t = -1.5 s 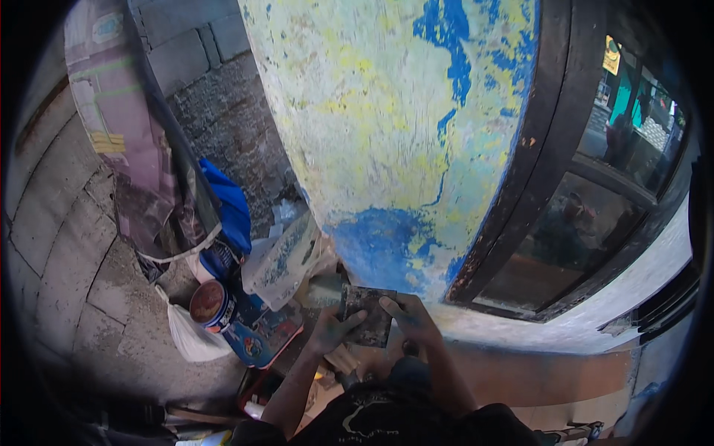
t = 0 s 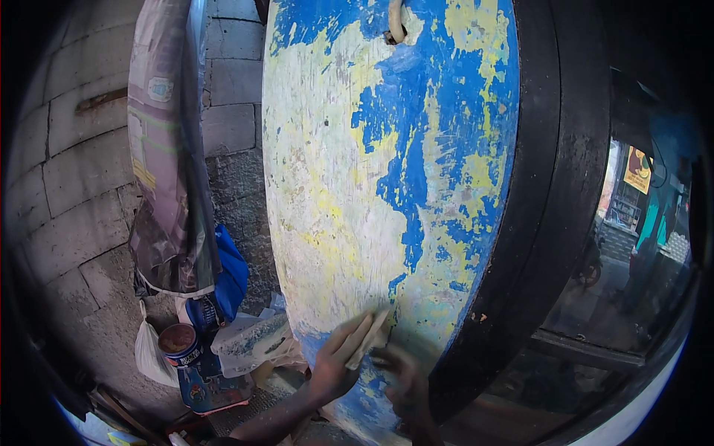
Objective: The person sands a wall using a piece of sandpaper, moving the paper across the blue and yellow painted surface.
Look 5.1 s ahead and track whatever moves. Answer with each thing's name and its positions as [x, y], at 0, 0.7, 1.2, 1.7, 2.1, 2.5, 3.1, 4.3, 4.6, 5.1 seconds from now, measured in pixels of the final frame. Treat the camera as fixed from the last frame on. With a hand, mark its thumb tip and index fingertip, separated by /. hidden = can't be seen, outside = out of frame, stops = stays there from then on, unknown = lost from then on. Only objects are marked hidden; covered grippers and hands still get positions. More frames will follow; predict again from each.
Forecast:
worn brown rectangular sanding sheet (scraper): [369, 338] [435, 246] [475, 53] [469, 40] [476, 23] [476, 11] [489, 15] [330, 173] [351, 139] [475, 7]
left hand: [367, 343]/[370, 315] [418, 251]/[423, 207] [446, 82]/[440, 40] [439, 70]/[437, 35] [446, 57]/[446, 34] [453, 40]/[451, 21] [479, 58]/[465, 6] [313, 196]/[316, 156] [339, 169]/[345, 120] [456, 43]/[450, 8]
right hand: [377, 385]/[392, 344] [423, 250]/[439, 209] [446, 56]/[459, 45] [426, 42]/[458, 27] [438, 24]/[458, 11] [447, 10]/[460, 7] [484, 24]/[483, 18] [418, 21]/[421, 14] [417, 38]/[418, 48] [472, 6]/[473, 10]

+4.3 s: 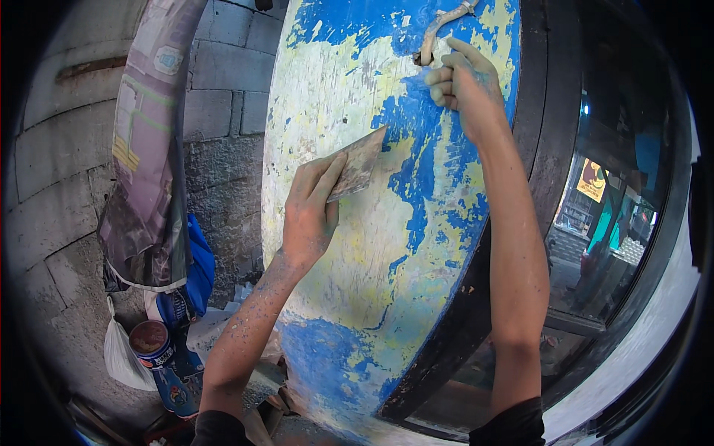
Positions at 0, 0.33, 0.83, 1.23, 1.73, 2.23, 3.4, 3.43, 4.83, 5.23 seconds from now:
worn brown rectangular sanding sheet (scraper): [351, 167] [379, 140] [496, 53] [493, 54] [491, 44] [418, 112] [363, 58] [365, 58] [373, 39] [372, 32]
left hand: [329, 186]/[343, 151] [360, 164]/[380, 123] [476, 78]/[479, 51] [471, 74]/[475, 46] [481, 79]/[485, 45] [409, 134]/[416, 98] [354, 64]/[366, 48] [353, 61]/[365, 46] [373, 45]/[368, 31] [377, 48]/[370, 35]
right hand: [448, 52]/[445, 43] [453, 71]/[444, 74] [494, 52]/[490, 52] [495, 50]/[485, 53] [493, 43]/[486, 42] [429, 104]/[418, 106] [374, 36]/[372, 51] [373, 34]/[371, 50] [378, 15]/[376, 29] [375, 14]/[372, 21]

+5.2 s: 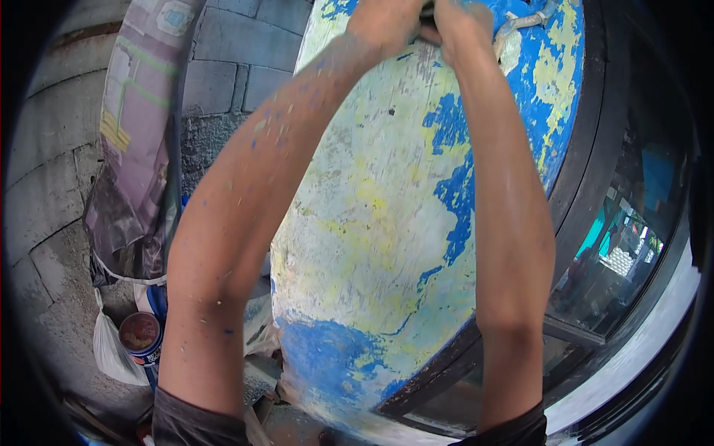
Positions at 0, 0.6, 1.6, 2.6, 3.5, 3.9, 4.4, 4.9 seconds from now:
worn brown rectangular sanding sheet (scraper): [427, 18] [426, 14] [422, 45] [453, 47] [445, 23] [436, 15] [417, 44] [428, 36]
left hand: [430, 36]/[424, 21] [419, 25]/[422, 12] [408, 47]/[416, 32] [427, 44]/[439, 36] [427, 24]/[434, 14] [417, 21]/[418, 12] [410, 34]/[405, 24] [413, 38]/[411, 32]
right hand: outside/[427, 6] [430, 1]/[423, 7] [428, 19]/[419, 27] [457, 34]/[439, 36] [449, 9]/[436, 18] [436, 4]/[432, 13] [424, 13]/[421, 31] [432, 17]/[424, 32]

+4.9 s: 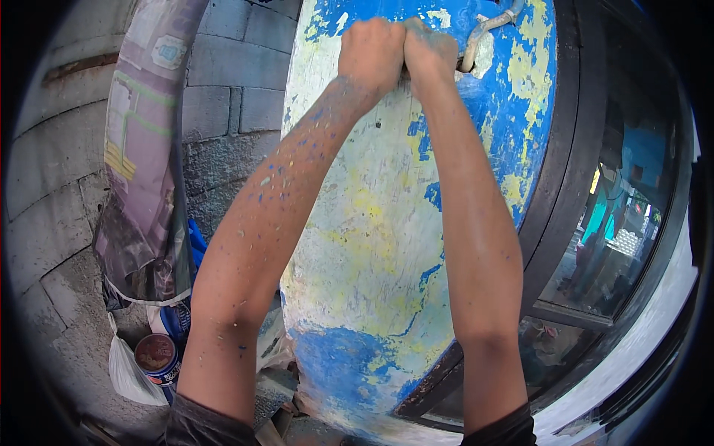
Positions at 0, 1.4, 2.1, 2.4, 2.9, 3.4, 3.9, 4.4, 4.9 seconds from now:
worn brown rectangular sanding sheet (scraper): [406, 45] [372, 51] [337, 45] [281, 39] [346, 236] [436, 169] [359, 111] [409, 32] [411, 27]
left hand: [391, 48]/[389, 43] [354, 49]/[346, 40] [326, 38]/[309, 32] [278, 50]/[273, 41] [343, 280]/[332, 215] [353, 326]/[348, 311] [367, 280]/[366, 268] [417, 102]/[398, 51] [384, 67]/[391, 55]
right hand: [408, 25]/[403, 41] [359, 20]/[363, 35] [322, 18]/[332, 24] [273, 28]/[287, 34] [363, 223]/[362, 207] [432, 183]/[437, 160] [381, 98]/[367, 74] [396, 36]/[407, 35] [406, 14]/[409, 30]

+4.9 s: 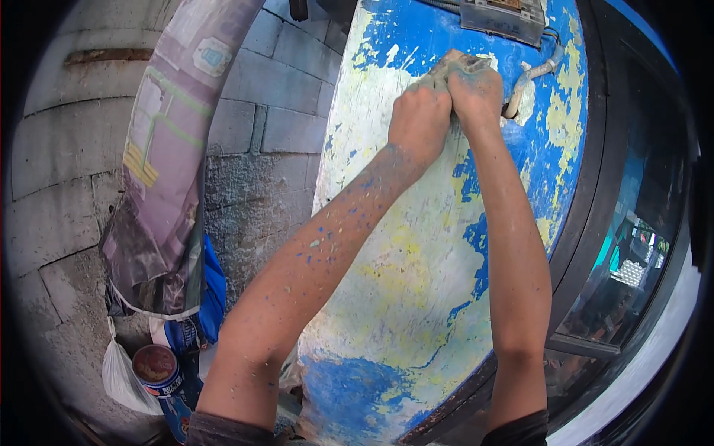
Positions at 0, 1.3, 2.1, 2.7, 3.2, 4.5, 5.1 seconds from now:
worn brown rectangular sanding sheet (scraper): [455, 67] [387, 37] [343, 30] outside outside outside outside
left hand: [428, 105]/[435, 93] [363, 56]/[365, 56] [332, 48]/[329, 18] [391, 115]/[357, 77] [403, 119]/[380, 84] [374, 128]/[333, 92] [374, 135]/[339, 96]
right hand: [451, 54]/[451, 69] [388, 24]/[392, 33] [355, 39]/[355, 28] outside outside outside outside

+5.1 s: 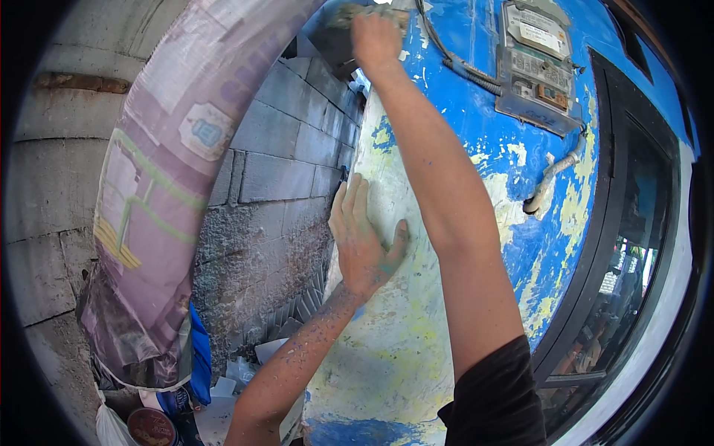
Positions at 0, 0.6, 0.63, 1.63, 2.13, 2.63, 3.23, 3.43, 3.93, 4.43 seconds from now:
worn brown rectangular sanding sheet (scraper): [366, 19] [377, 121] [380, 116] [369, 22] [301, 83] [434, 319] [456, 236] [473, 182] [418, 162] [367, 115]
left hand: [394, 221]/[361, 179] [359, 161]/[362, 105] [363, 152]/[369, 102] [364, 38]/[364, 24] [325, 244]/[333, 214] [374, 386]/[370, 370] [432, 268]/[449, 224] [454, 225]/[472, 186] [427, 174]/[421, 161] [361, 140]/[353, 138]
right hand: [365, 27]/[365, 24] [401, 112]/[396, 89] [401, 111]/[395, 88] [377, 21]/[375, 21] [329, 85]/[324, 76] [423, 331]/[427, 313] [448, 238]/[436, 236] [481, 180]/[464, 184] [435, 134]/[433, 139] [365, 103]/[368, 105]

